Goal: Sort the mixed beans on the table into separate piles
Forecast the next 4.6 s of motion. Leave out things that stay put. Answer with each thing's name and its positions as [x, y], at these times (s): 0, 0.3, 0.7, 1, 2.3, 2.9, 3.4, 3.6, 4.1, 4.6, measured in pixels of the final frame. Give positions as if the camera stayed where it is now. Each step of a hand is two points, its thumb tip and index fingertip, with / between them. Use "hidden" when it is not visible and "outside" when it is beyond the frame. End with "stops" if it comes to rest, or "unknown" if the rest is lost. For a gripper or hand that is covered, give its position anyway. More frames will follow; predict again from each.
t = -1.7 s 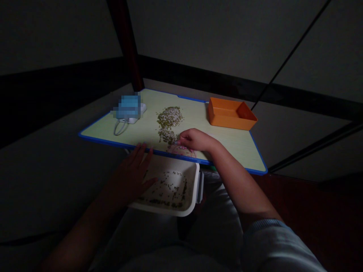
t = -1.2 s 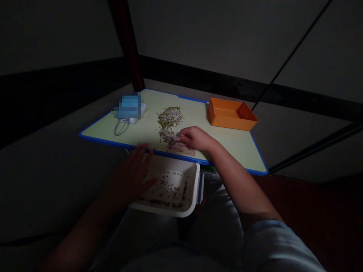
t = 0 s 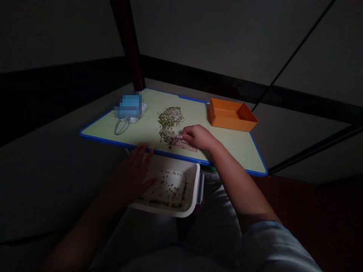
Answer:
right hand: [179, 137]/[186, 141] [177, 136]/[183, 140] [177, 136]/[182, 140] [177, 136]/[183, 141] [177, 138]/[182, 142] [176, 140]/[180, 144] [178, 137]/[184, 142] [176, 138]/[183, 142] [175, 141]/[181, 145] [174, 142]/[181, 146]

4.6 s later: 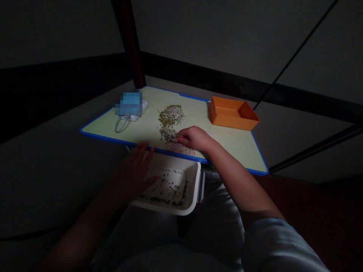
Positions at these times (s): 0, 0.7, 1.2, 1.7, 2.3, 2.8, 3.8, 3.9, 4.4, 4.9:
clear pink triangle ruler: [179, 147] [187, 137] [174, 147] [169, 145] [189, 145] [191, 147] [191, 143] [191, 143] [188, 144] [186, 141]
right hand: [175, 140]/[182, 144] [186, 129]/[192, 135] [173, 153]/[177, 157] [167, 151]/[169, 154] [191, 149]/[194, 153] [193, 151]/[196, 154] [190, 144]/[195, 149] [189, 143]/[194, 148] [186, 145]/[192, 150] [184, 142]/[190, 148]

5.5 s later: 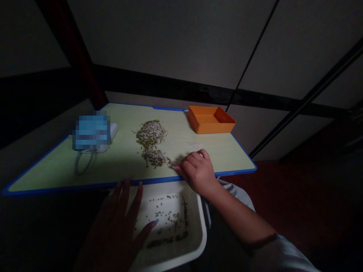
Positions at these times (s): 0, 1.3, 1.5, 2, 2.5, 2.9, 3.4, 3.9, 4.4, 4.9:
clear pink triangle ruler: [178, 163] [174, 161] [174, 160] [173, 160] [178, 153] [191, 141] [183, 142] [178, 146] [178, 147] [181, 145]
left hand: [153, 224]/[142, 189] [154, 223]/[143, 189] [153, 224]/[142, 189] [153, 223]/[142, 189] [152, 222]/[142, 189] [152, 223]/[141, 189] [148, 216]/[143, 187] [146, 213]/[141, 184] stops
right hand: [176, 167]/[184, 170] [172, 164]/[179, 167] [171, 162]/[179, 165] [171, 162]/[178, 165] [178, 154]/[183, 156] [194, 137]/[198, 141] [182, 132]/[184, 138] [177, 136]/[179, 143] [177, 139]/[180, 142] [181, 138]/[183, 138]

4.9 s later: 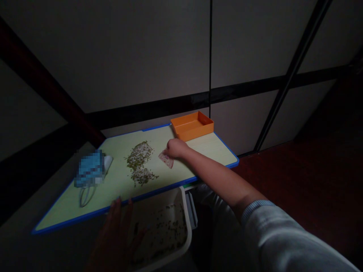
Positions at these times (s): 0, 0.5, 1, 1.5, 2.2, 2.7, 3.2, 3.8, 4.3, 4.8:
clear pink triangle ruler: [167, 158] [174, 154] [178, 154] [178, 152] [174, 139] [174, 145] [174, 145] [176, 146] [177, 144] [174, 147]
right hand: [164, 152]/[169, 151] [174, 150]/[177, 146] [179, 150]/[181, 146] [178, 146]/[182, 145] [176, 137]/[180, 136] [174, 145]/[177, 141] [174, 146]/[178, 142] [176, 144]/[180, 143] [178, 141]/[182, 139] [174, 145]/[178, 142]

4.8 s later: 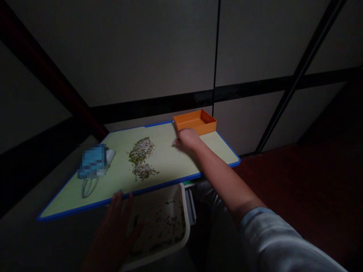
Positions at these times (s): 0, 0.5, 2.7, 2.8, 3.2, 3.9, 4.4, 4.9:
clear pink triangle ruler: [176, 144] [176, 144] [175, 143] [175, 143] [174, 144] [162, 162] [161, 164] [168, 164]

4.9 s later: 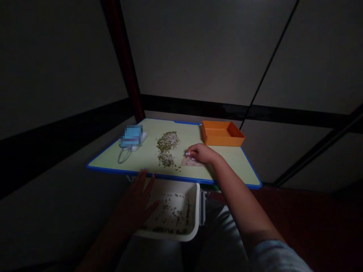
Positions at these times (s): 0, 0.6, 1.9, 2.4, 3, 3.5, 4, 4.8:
left hand: [158, 200]/[154, 177] [156, 200]/[154, 177] [157, 201]/[154, 177] [157, 200]/[154, 177] [156, 201]/[154, 177] [157, 201]/[154, 177] [155, 199]/[154, 177] [149, 201]/[155, 174]

